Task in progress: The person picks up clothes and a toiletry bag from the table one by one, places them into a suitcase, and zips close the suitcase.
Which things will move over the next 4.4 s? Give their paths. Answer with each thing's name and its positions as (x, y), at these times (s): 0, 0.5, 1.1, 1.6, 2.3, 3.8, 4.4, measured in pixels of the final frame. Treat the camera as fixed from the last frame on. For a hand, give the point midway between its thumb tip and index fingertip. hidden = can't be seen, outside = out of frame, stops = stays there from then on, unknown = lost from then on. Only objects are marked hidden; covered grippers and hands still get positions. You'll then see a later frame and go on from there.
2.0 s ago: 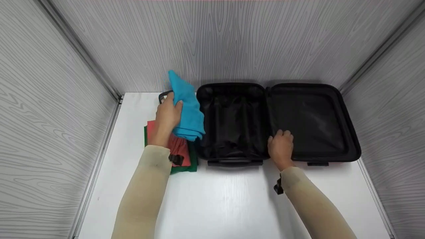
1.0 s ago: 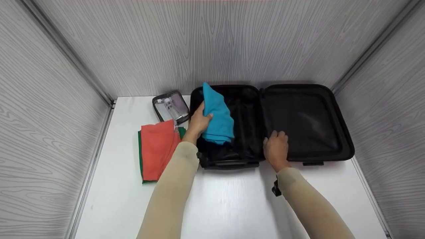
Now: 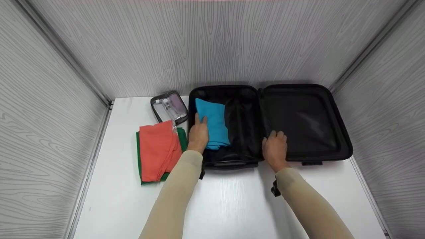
coral folded garment: (159, 150) (159, 150) (159, 150) (159, 150) (159, 150) (163, 141) (171, 121)
left hand: (203, 118) (211, 136) (207, 135) (176, 133) (142, 151) (151, 133) (161, 111)

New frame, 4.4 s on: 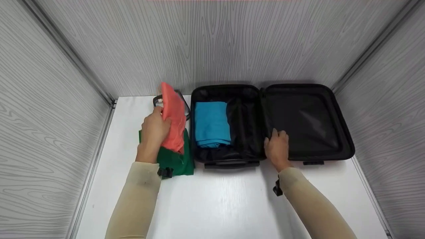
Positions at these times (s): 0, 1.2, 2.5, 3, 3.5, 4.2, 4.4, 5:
coral folded garment: (173, 119) (225, 114) (214, 121) stops
green folded garment: (172, 157) (172, 157) (172, 157) (172, 157) (172, 157) (172, 157) (172, 157) (165, 151)
left hand: (163, 110) (215, 105) (208, 129) (209, 130) (193, 129) (148, 147) (144, 150) (144, 157)

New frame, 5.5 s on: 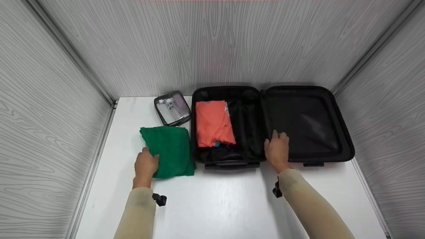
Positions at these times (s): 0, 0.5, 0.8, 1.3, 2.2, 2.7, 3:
green folded garment: (169, 151) (170, 151) (170, 151) (171, 149) (167, 133) (179, 116) (189, 108)
left hand: (149, 148) (153, 145) (153, 144) (154, 140) (159, 118) (172, 103) (185, 97)

